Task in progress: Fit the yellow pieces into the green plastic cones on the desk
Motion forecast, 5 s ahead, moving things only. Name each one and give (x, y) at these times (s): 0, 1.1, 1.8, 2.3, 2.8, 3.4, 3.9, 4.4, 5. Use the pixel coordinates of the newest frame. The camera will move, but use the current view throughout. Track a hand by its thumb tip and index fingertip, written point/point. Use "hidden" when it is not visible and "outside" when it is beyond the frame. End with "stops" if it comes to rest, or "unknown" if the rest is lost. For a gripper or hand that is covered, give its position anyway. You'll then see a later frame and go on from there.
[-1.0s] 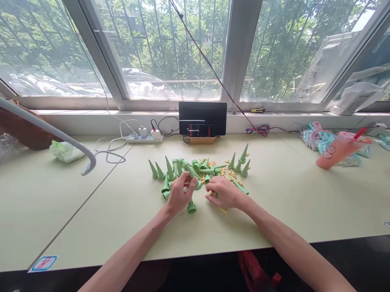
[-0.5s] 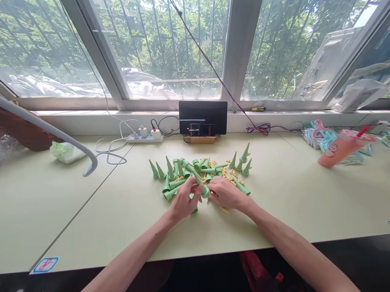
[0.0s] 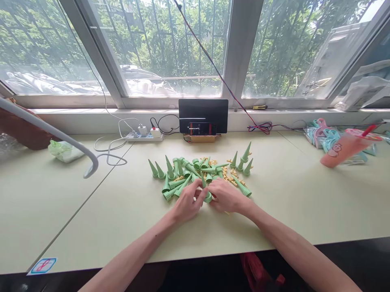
green plastic cone: (207, 193) (201, 184) stops
left hand: (207, 190)/(203, 192) (202, 180)/(197, 186) (205, 182)/(201, 187) (205, 182)/(205, 183) (202, 180)/(201, 182) (204, 184)/(203, 184) stops
right hand: (213, 198)/(212, 202) (211, 178)/(213, 182) (209, 180)/(215, 188) (208, 180)/(215, 183) (208, 180)/(211, 181) (207, 181)/(209, 182) stops

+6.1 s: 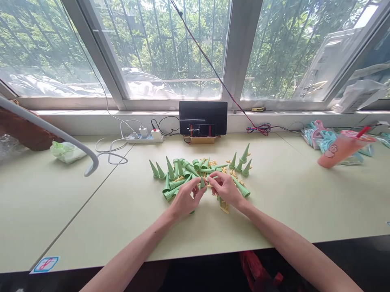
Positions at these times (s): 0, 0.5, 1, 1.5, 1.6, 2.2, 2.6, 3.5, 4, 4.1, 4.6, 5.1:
left hand: (204, 188)/(205, 187) (203, 187)/(204, 181) (202, 185)/(203, 179) (202, 186)/(204, 179) (203, 186)/(204, 180) (204, 186)/(206, 176) (204, 185)/(206, 177) (203, 179)/(202, 170) stops
right hand: (208, 178)/(208, 183) (207, 181)/(207, 184) (206, 185)/(205, 184) (206, 183)/(213, 192) (206, 183)/(213, 192) (208, 179)/(212, 191) (208, 179)/(214, 192) (207, 182)/(204, 181) (207, 183)/(204, 184) (207, 182)/(204, 184) (208, 183)/(207, 187) (207, 184)/(208, 188)

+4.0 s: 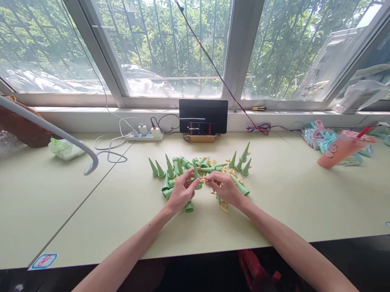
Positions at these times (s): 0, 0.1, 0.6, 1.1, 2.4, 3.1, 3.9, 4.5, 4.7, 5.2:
left hand: (202, 178)/(201, 169) (202, 179)/(202, 169) (202, 179)/(202, 170) (202, 179)/(203, 171) (201, 184)/(204, 173) (202, 184)/(205, 175) (203, 185)/(207, 181) (204, 184)/(205, 183) stops
right hand: (207, 181)/(204, 182) (206, 181)/(204, 183) (207, 182)/(206, 186) (206, 183)/(207, 187) (209, 182)/(212, 189) (209, 181)/(213, 191) (207, 178)/(208, 190) (206, 182)/(210, 192) (206, 183)/(209, 193) (206, 184)/(213, 195)

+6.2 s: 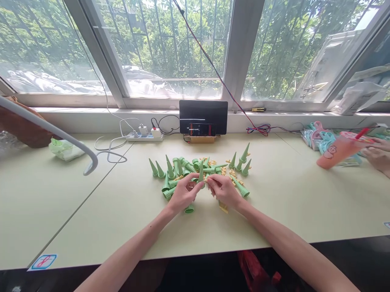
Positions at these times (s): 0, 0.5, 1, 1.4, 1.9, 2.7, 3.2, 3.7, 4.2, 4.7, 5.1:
left hand: (205, 182)/(204, 180) (207, 185)/(204, 185) (206, 186)/(207, 186) (207, 185)/(206, 187) (207, 185)/(205, 190) (207, 185)/(205, 189) (207, 184)/(203, 189) (207, 186)/(207, 186) (208, 187)/(203, 190) (207, 186)/(207, 190) (206, 185)/(208, 189)

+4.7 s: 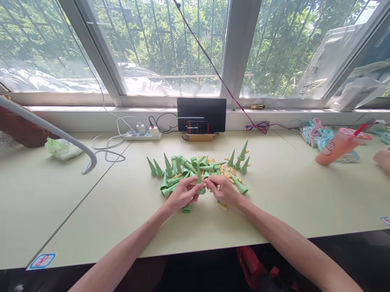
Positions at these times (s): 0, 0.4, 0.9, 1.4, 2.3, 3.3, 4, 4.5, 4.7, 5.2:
left hand: (205, 184)/(205, 188) (204, 184)/(206, 187) (204, 184)/(203, 188) (205, 186)/(204, 189) (205, 184)/(202, 188) stops

